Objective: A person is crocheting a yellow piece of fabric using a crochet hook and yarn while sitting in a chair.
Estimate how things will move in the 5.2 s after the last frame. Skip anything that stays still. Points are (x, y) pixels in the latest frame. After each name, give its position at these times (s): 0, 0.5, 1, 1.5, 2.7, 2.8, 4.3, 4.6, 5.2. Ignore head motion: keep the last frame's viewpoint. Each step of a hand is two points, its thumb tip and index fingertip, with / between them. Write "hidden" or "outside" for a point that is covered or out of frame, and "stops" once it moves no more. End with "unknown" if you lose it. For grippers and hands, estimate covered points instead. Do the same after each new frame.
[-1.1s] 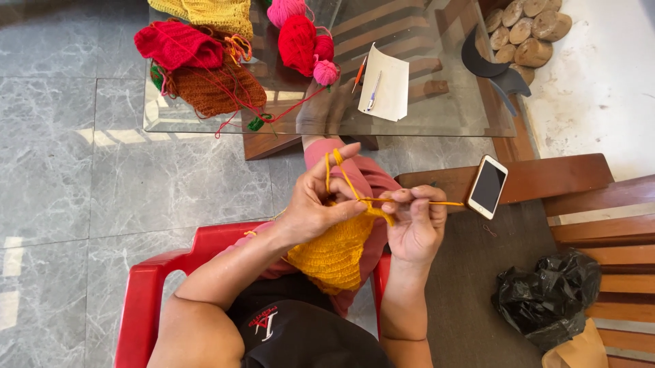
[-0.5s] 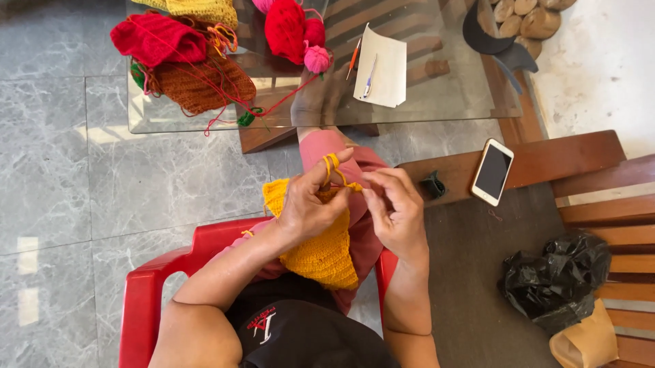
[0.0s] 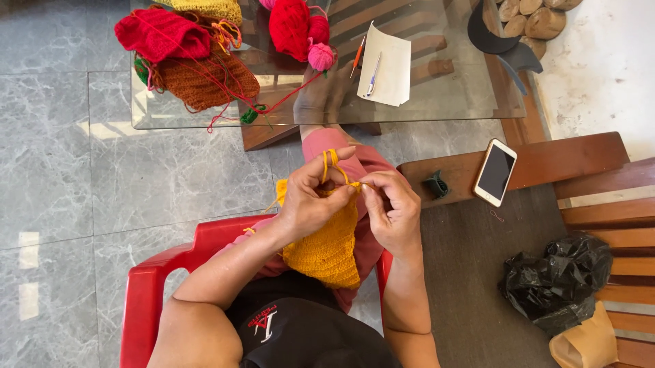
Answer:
orange crochet hook: hidden hidden hidden hidden (429, 191) (427, 194) (407, 192) (394, 183) (388, 183)
left hand: (350, 190)/(352, 152) (355, 194)/(358, 183) (351, 189)/(345, 201) (346, 199)/(358, 177) (356, 188)/(352, 172) (355, 188)/(351, 172) (356, 190)/(353, 171) (348, 181)/(348, 148) (343, 177)/(344, 165)
right hand: (366, 184)/(360, 183) (371, 185)/(367, 179) (364, 191)/(359, 189) (368, 189)/(361, 190) (455, 198)/(419, 191) (450, 196)/(415, 192) (421, 193)/(393, 189) (407, 183)/(388, 179) (405, 184)/(387, 179)

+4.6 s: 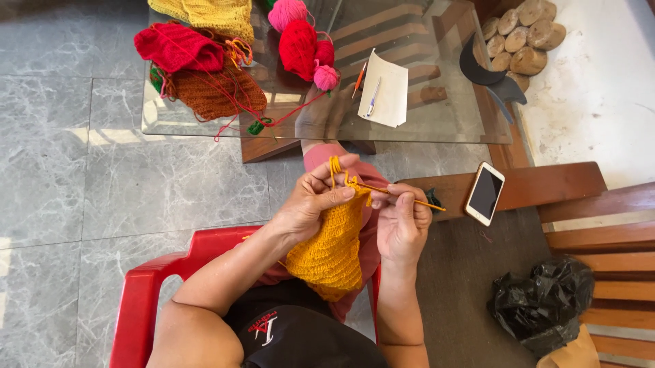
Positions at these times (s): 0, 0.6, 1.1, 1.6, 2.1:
left hand: (355, 190)/(355, 160) (349, 188)/(350, 177) (348, 186)/(347, 174) (352, 182)/(349, 171) (355, 191)/(353, 183)

